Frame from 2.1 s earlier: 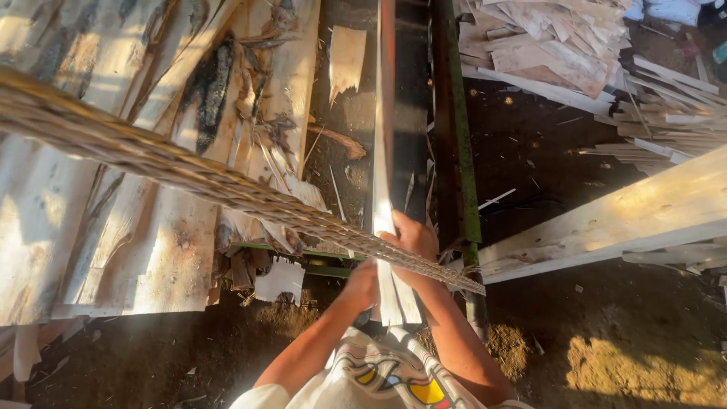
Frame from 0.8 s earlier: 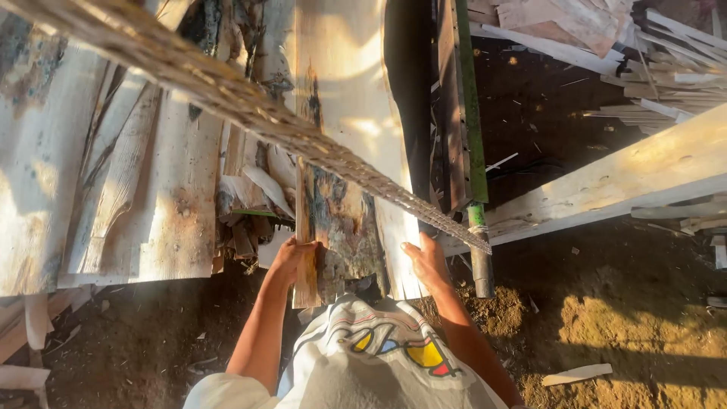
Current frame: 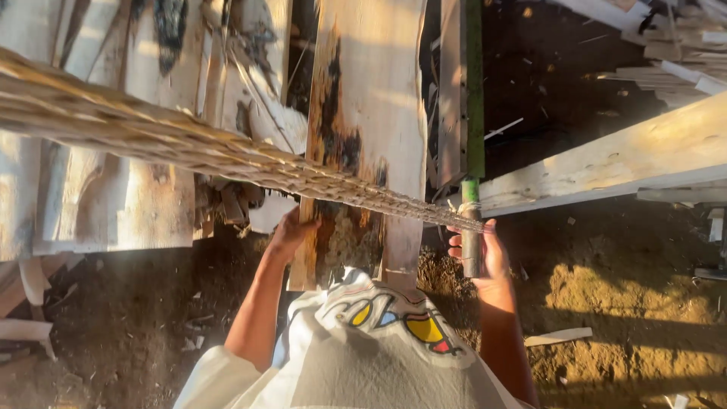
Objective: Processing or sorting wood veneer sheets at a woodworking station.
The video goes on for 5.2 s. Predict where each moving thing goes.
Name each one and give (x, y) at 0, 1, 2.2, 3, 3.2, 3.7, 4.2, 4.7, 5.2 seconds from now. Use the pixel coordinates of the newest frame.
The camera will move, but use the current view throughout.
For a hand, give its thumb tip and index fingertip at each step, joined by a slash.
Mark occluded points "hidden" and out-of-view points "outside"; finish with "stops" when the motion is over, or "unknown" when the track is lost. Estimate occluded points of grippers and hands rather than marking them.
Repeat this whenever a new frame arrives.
veneer sheet with dark bark stain: (369, 114) (382, 98) (380, 98) (373, 140) (376, 133) stops
green cutter lever with blade: (462, 85) (468, 75) (454, 107) (464, 130) stops
strip of lichen-covered bark: (350, 239) (363, 232) (370, 196) (363, 252) (359, 239) (367, 257) (377, 258) (506, 266) (594, 173)
left hand: (319, 221)/(314, 209) (341, 193)/(342, 181) (340, 168)/(338, 156) (337, 208)/(349, 207) (340, 207)/(343, 202) (342, 205)/(349, 203) (340, 189)/(341, 193) (346, 157)/(331, 165) (351, 135)/(350, 136)
right hand: (496, 226)/(464, 223) (473, 240)/(478, 208) (444, 249)/(454, 236) (351, 244)/(388, 214) (337, 247)/(377, 197) (354, 214)/(360, 200) (378, 259)/(381, 246) (513, 284)/(522, 270) (621, 164)/(641, 165)

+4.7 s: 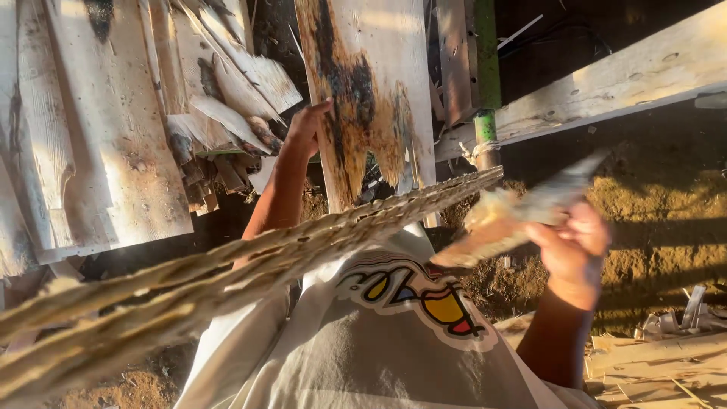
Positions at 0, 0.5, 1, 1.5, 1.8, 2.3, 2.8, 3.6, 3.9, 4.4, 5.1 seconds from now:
veneer sheet with dark bark stain: (367, 68) (369, 64) (317, 24) (238, 22) (242, 21) (189, 28) (195, 67) (221, 38) (208, 37) (197, 48) (135, 77)
green cutter lever with blade: (469, 51) (469, 51) (469, 51) (469, 51) (469, 51) (469, 51) (471, 14) (457, 26) (459, 18) (523, 1) outside
strip of lichen-covered bark: (528, 210) (638, 79) (539, 37) hidden hidden hidden hidden hidden hidden hidden hidden
left hand: (333, 100)/(319, 111) (335, 71)/(334, 72) (301, 35)/(296, 27) (305, 111)/(292, 116) (251, 72)/(261, 76) (219, 78)/(228, 73) (277, 100)/(273, 104) (305, 77)/(298, 83) (298, 81)/(303, 84) (296, 85)/(298, 89) (280, 115)/(273, 113)
right hand: (537, 229)/(548, 213) (675, 63)/(703, 61) (557, 65)/(596, 28) (423, 204)/(417, 193) (449, 203)/(447, 186) (485, 136)/(483, 128) (476, 205)/(489, 158) (462, 192)/(475, 172) (464, 189)/(478, 171) (519, 173)/(537, 145) (486, 174)/(474, 166)

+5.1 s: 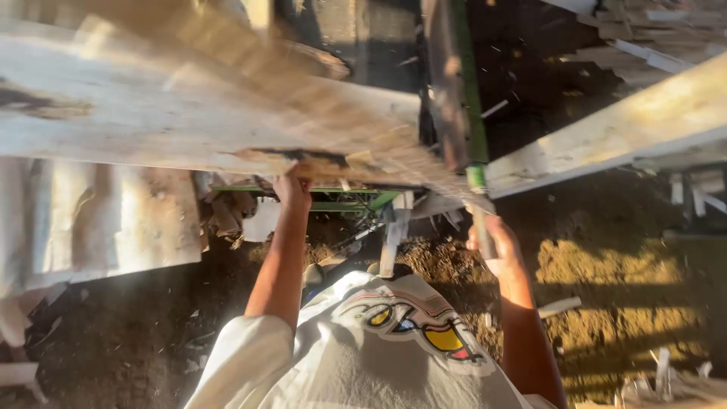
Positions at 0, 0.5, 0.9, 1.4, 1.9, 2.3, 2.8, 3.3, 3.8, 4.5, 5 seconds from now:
veneer sheet with dark bark stain: (170, 119) (192, 164) (201, 157) (87, 179) (51, 183) (20, 167) (34, 162) (60, 153) (96, 111) (93, 117) outside
green cutter lever with blade: (457, 80) (423, 94) stops
left hand: (293, 163)/(286, 161) (275, 222)/(271, 220) (237, 199)/(230, 192) (155, 258)/(156, 247) (63, 265)/(59, 248) outside (25, 235)/outside (82, 245)/(69, 222) (36, 131)/(48, 124) (19, 152)/(10, 133) outside
right hand: (479, 218)/(466, 213) (414, 220)/(417, 219) (380, 234)/(381, 226) (295, 239)/(293, 237) (268, 231)/(277, 212) (223, 251)/(222, 238) (219, 227)/(217, 204) (221, 210)/(217, 191) (276, 211)/(288, 203) (288, 207)/(304, 202) (252, 190)/(268, 184)

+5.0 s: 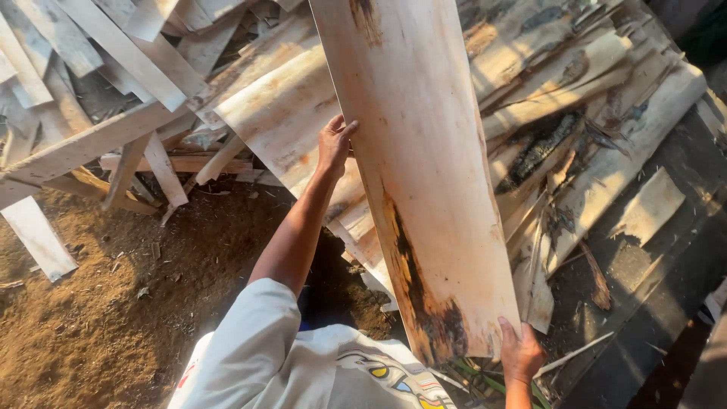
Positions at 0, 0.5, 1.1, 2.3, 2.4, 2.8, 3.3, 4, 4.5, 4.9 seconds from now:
veneer sheet with dark bark stain: (415, 153) (377, 130) (376, 174) (324, 109) (322, 109) (321, 109) (323, 112) (323, 111) (188, 100) outside
left hand: (356, 122)/(357, 113) (307, 123)/(312, 113) (349, 216)/(355, 224) (253, 176)/(261, 173) (249, 178)/(258, 176) (252, 178)/(259, 173) (252, 178)/(262, 176) (257, 182)/(263, 165) (124, 214)/(128, 191) outside
right hand: (503, 320)/(513, 327) (540, 292)/(550, 297) (412, 227)/(405, 226) (338, 243)/(345, 232) (339, 242)/(345, 233) (339, 240)/(343, 233) (348, 239)/(350, 227) (342, 242)/(346, 228) (270, 229)/(271, 217) outside

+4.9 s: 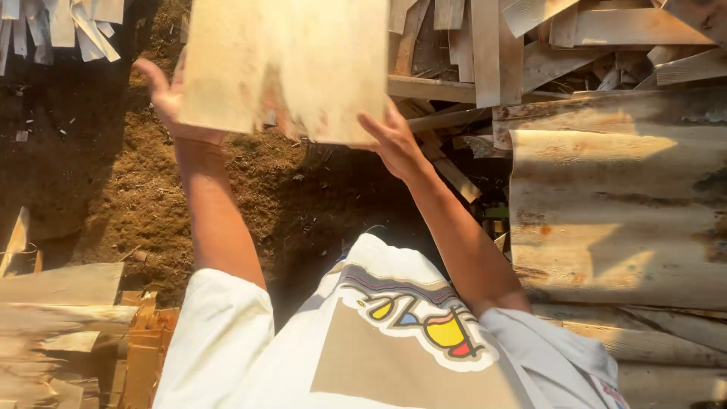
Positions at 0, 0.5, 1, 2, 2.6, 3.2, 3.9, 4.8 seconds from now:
veneer sheet with dark bark stain: (290, 45) outside outside hidden hidden hidden hidden hidden
wide veneer sheet with knots: (636, 210) (636, 210) (636, 210) (696, 246) outside outside (700, 296) (687, 303)
left hand: (128, 63)/(202, 34) (312, 227)/(317, 232) (479, 212)/(474, 205) (538, 240)/(533, 249) (537, 258)/(578, 231) (582, 357)/(579, 353) (537, 280)/(533, 293) (534, 233)/(527, 239)
right hand: (362, 117)/(365, 94) (407, 246)/(404, 229) (471, 303)/(476, 293) (582, 321)/(577, 315) (637, 348)/(637, 349) outside (547, 367)/(576, 393) (587, 392)/(584, 380)

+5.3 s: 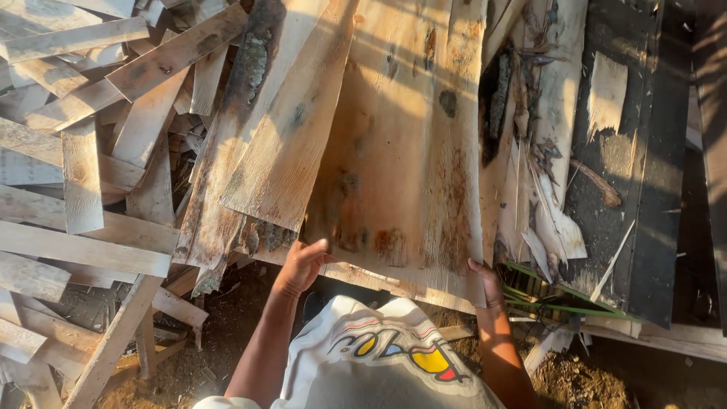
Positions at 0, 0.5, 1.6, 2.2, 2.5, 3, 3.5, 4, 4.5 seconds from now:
wide veneer sheet with knots: (403, 142) (423, 125) (376, 143) (363, 140) (366, 136) (333, 126) (336, 133) (326, 132) (322, 134)
tan veneer sheet with gray spot: (295, 117) (295, 117) (283, 118) (279, 118) (285, 110) (247, 95) (257, 110) (263, 120) (246, 117)
left hand: (319, 239)/(332, 224) (364, 251)/(361, 202) (306, 225)/(307, 214) (284, 219)/(277, 210) (277, 218)/(273, 215) (239, 196)/(204, 179) (262, 211)/(267, 199) (275, 211)/(289, 202) (240, 186)/(256, 170)
right hand: (473, 259)/(467, 244) (462, 258)/(455, 247) (433, 247)/(434, 242) (400, 245)/(405, 241) (397, 244)/(396, 239) (363, 224)/(366, 215) (355, 239)/(362, 236) (328, 219)/(338, 203) (380, 216)/(381, 208)

